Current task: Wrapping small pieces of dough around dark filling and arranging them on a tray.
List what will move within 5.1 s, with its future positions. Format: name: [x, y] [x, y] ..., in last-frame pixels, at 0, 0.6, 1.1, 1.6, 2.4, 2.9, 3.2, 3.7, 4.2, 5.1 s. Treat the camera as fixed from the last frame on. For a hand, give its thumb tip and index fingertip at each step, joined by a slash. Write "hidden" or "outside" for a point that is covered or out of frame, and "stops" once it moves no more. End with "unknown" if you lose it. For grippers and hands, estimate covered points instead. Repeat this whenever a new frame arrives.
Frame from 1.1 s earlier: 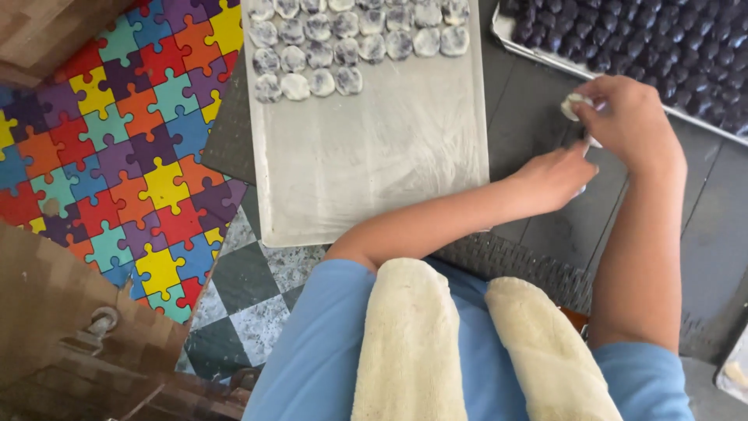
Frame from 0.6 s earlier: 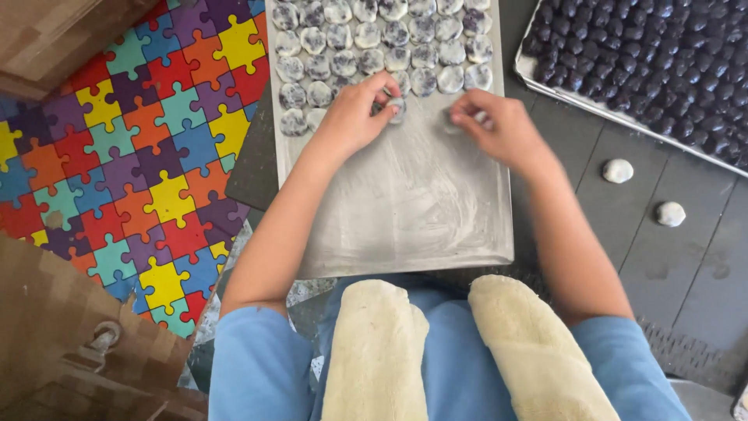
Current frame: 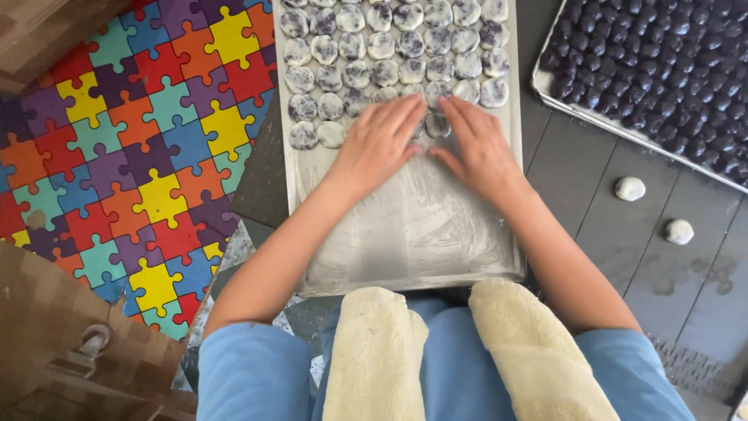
filled dough disc: [630, 188] [630, 188] [610, 191] [588, 194] [467, 117] stops
filled dough disc: [679, 232] [679, 232] [686, 232] [678, 245] [496, 117] hidden hidden hidden [497, 123] [497, 123]
left hand: [421, 152]/[428, 108] [447, 171]/[447, 115] [633, 195]/[644, 199] [589, 191]/[605, 173] [469, 131]/[472, 104] [477, 163]/[489, 119] [465, 125]/[472, 68] [452, 148]/[457, 88] [419, 122]/[394, 60] [269, 206]/[249, 182]
right hand: [429, 154]/[436, 104] [543, 154]/[555, 112] [691, 243]/[699, 237] [670, 246]/[685, 247] [491, 134]/[498, 99] [485, 149]/[499, 107] [479, 157]/[488, 116] [490, 125]/[491, 83] [600, 362]/[555, 334] outside

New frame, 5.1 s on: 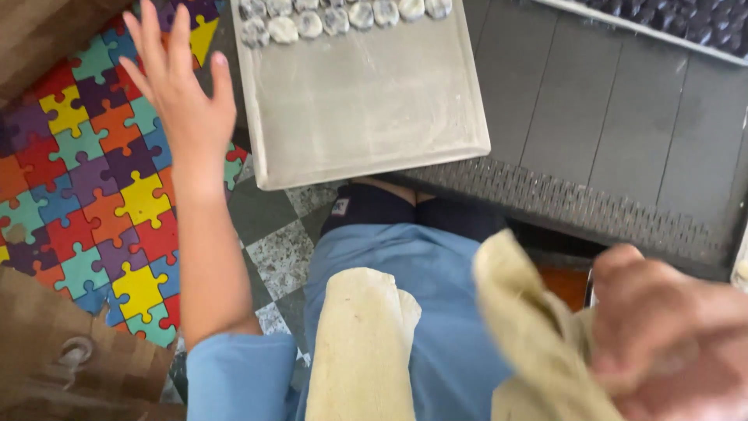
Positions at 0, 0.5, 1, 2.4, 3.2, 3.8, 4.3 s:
metal tray of plain dough pieces: outside outside outside outside outside [691, 205] [732, 234]
left hand: [213, 51]/[185, 5] [267, 18]/outside outside [626, 178]/[640, 176] [556, 162]/[565, 147] [484, 156]/[491, 146] [510, 160]/[517, 147]

